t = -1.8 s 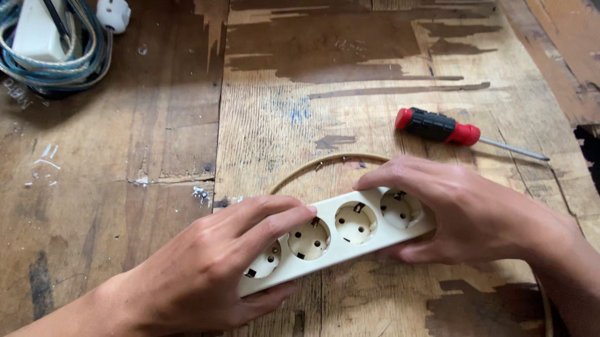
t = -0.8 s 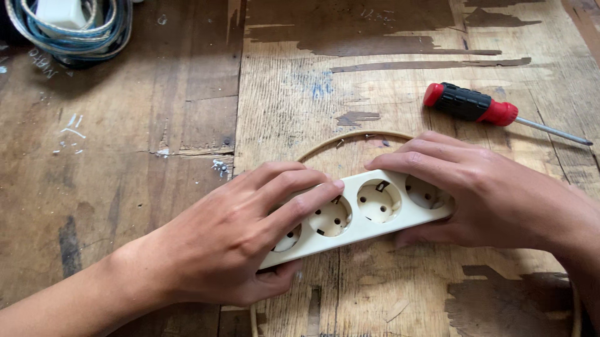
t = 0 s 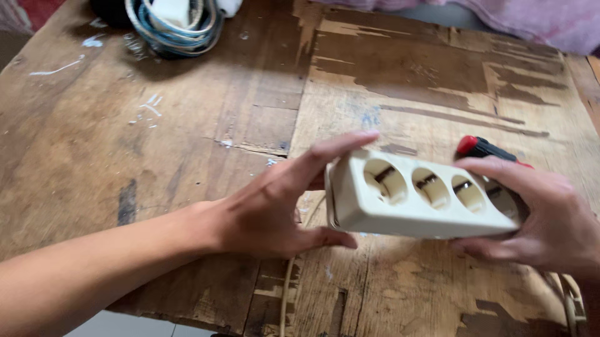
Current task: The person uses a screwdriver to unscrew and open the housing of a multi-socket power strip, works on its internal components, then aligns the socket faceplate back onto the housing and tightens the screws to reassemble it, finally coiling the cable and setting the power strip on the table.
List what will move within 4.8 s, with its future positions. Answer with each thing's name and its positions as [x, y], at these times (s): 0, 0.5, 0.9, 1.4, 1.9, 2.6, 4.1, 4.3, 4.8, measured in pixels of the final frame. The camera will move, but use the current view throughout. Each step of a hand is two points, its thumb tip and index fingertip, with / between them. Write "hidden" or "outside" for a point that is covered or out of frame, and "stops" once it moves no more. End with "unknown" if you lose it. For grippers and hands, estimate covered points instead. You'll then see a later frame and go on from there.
white four-socket power strip with cord: [433, 198] [447, 192] [437, 197] [406, 183] [379, 193] [372, 220] [370, 214] [367, 211] [360, 190]
left hand: [352, 251]/[363, 142] [385, 251]/[384, 143] [385, 245]/[387, 171] [351, 219]/[338, 148] [335, 220]/[331, 157] [318, 232]/[346, 196] [300, 229]/[339, 197] [324, 238]/[347, 215] [295, 182]/[308, 133]
right hand: [460, 247]/[458, 165] [483, 243]/[472, 165] [469, 248]/[465, 160] [442, 224]/[455, 154] [429, 224]/[431, 168] [427, 242]/[423, 199] [457, 279]/[401, 209] [451, 278]/[403, 206] [433, 252]/[419, 182]

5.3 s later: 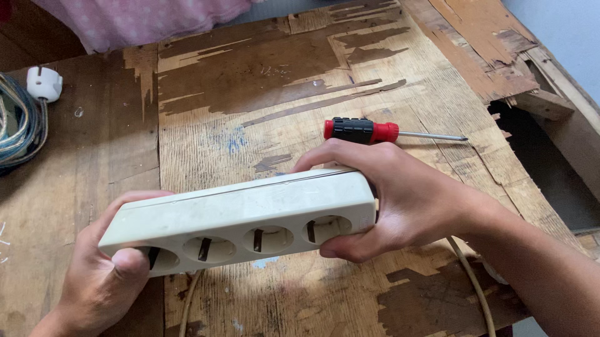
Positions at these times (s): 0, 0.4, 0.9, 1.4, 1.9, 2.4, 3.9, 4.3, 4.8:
white four-socket power strip with cord: [239, 225] [229, 232] [229, 232] [243, 227] [249, 232] [235, 236] [285, 259] [298, 245] [296, 236]
left hand: [137, 253]/[170, 202] [129, 260]/[168, 220] [122, 240]/[171, 206] [144, 242]/[184, 211] [156, 242]/[188, 209] [136, 246]/[175, 211] [214, 283]/[247, 240] [234, 305]/[245, 235] [244, 287]/[242, 226]
right hand: [331, 258]/[293, 176] [317, 262]/[282, 170] [342, 265]/[293, 193] [344, 246]/[303, 190] [353, 261]/[308, 191] [341, 265]/[298, 198] [359, 215]/[327, 206] [391, 239]/[341, 194] [379, 238]/[334, 188]

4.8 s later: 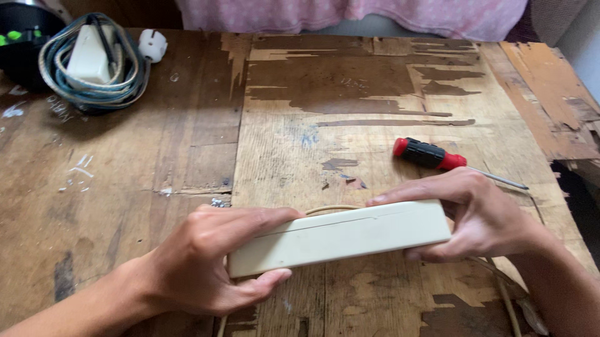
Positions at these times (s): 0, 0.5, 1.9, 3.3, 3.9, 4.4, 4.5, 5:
white four-socket power strip with cord: [337, 238] [280, 233] [301, 270] [307, 266] [306, 264] [306, 266] [306, 266] [299, 265]
left hand: [282, 272]/[297, 213] [212, 251]/[224, 196] [288, 268]/[329, 247] [286, 258]/[318, 238] [294, 256]/[327, 234] [290, 257]/[320, 240] [288, 255]/[321, 237] [282, 259]/[315, 226]
right hand: [413, 262]/[379, 202] [402, 299]/[341, 195] [362, 185]/[355, 176] [387, 258]/[373, 241] [369, 250]/[366, 236] [373, 252]/[368, 237] [371, 252]/[366, 236] [435, 168]/[453, 123]

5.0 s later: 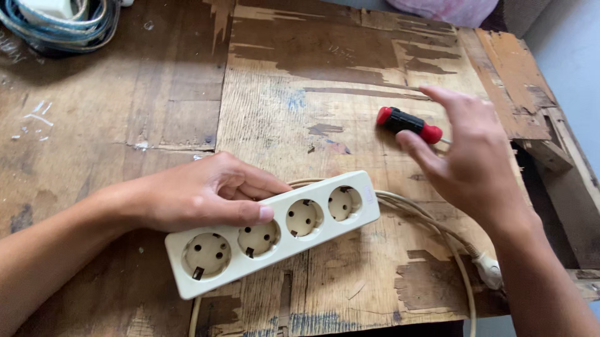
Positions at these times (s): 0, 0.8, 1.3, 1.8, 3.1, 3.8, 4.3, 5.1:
white four-socket power strip with cord: [279, 231] [258, 236] [258, 234] [256, 230] [258, 224] stops
red and black screwdriver: [420, 129] [510, 123] [424, 149] [437, 148] [385, 183] [369, 191] [358, 191] [359, 179]
left hand: [264, 223]/[295, 195] [249, 224]/[276, 203] [249, 222]/[276, 203] [248, 218]/[276, 200] [250, 213]/[278, 200] [251, 210]/[277, 199] [245, 213]/[278, 196] [246, 214]/[273, 200]
right hand: [411, 143]/[430, 100] [479, 152]/[487, 51] [409, 200]/[417, 106] [386, 188]/[453, 72] [354, 226]/[352, 162] [335, 263]/[323, 201] [405, 236]/[367, 207] [357, 208]/[358, 177]

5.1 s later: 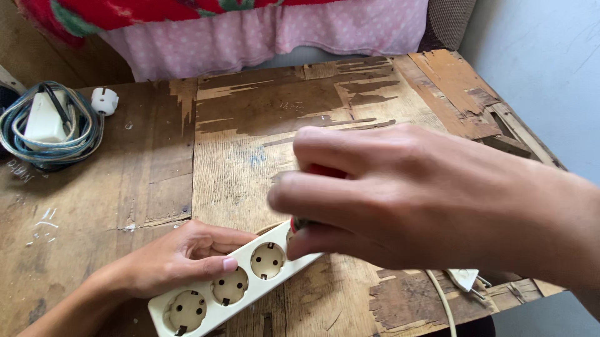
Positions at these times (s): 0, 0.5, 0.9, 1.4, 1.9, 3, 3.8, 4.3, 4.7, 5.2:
white four-socket power strip with cord: [247, 274] [247, 275] [249, 274] [247, 272] [248, 265] [251, 266] [250, 262] [252, 262] [250, 263] [252, 251]
red and black screwdriver: [302, 221] [303, 207] [301, 234] [291, 230] [303, 241] hidden [329, 249] [325, 236] [335, 250] [366, 284]
left hand: [236, 267]/[265, 246] [235, 263]/[270, 232] [236, 266]/[267, 236] [234, 264]/[270, 230] [285, 212]/[291, 214] [303, 223]/[301, 225] [300, 216]/[270, 222] [299, 217]/[279, 227] [302, 215]/[272, 229] [288, 194]/[270, 208]
right hand: [307, 246]/[307, 217] [309, 237]/[321, 194] [309, 280]/[292, 227] [268, 254]/[284, 218] [333, 263]/[314, 237] [328, 282]/[314, 218] [338, 295]/[321, 261] [339, 263]/[324, 217] [358, 301]/[350, 249] [364, 321]/[367, 302]

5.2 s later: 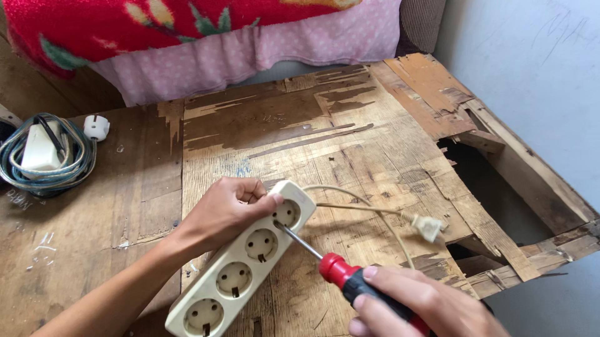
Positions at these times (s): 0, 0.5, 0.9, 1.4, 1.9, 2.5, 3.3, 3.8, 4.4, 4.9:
white four-socket power strip with cord: [246, 260] [232, 270] [223, 265] [241, 263] [241, 261] [238, 259] [244, 264] [241, 262] [244, 244] [230, 202]
red and black screwdriver: [354, 283] [344, 303] [334, 280] [343, 287] [340, 273] [311, 274] [331, 270] [332, 274] [341, 252] [300, 208]
left hand: [277, 203]/[262, 218] [273, 217]/[283, 208] [261, 204]/[263, 212] [278, 204]/[277, 213] [280, 207]/[285, 222] [275, 207]/[276, 219] [286, 207]/[286, 225] [283, 207]/[283, 225] [278, 182]/[289, 212] [242, 139]/[260, 171]
right hand: [355, 320]/[354, 300] [345, 328]/[356, 281] [340, 323]/[364, 295] [342, 303]/[358, 288] [354, 286]/[367, 277] [356, 272]/[367, 262] [358, 263]/[368, 252] [355, 270]/[363, 259] [353, 270]/[363, 260] [299, 238]/[318, 194]

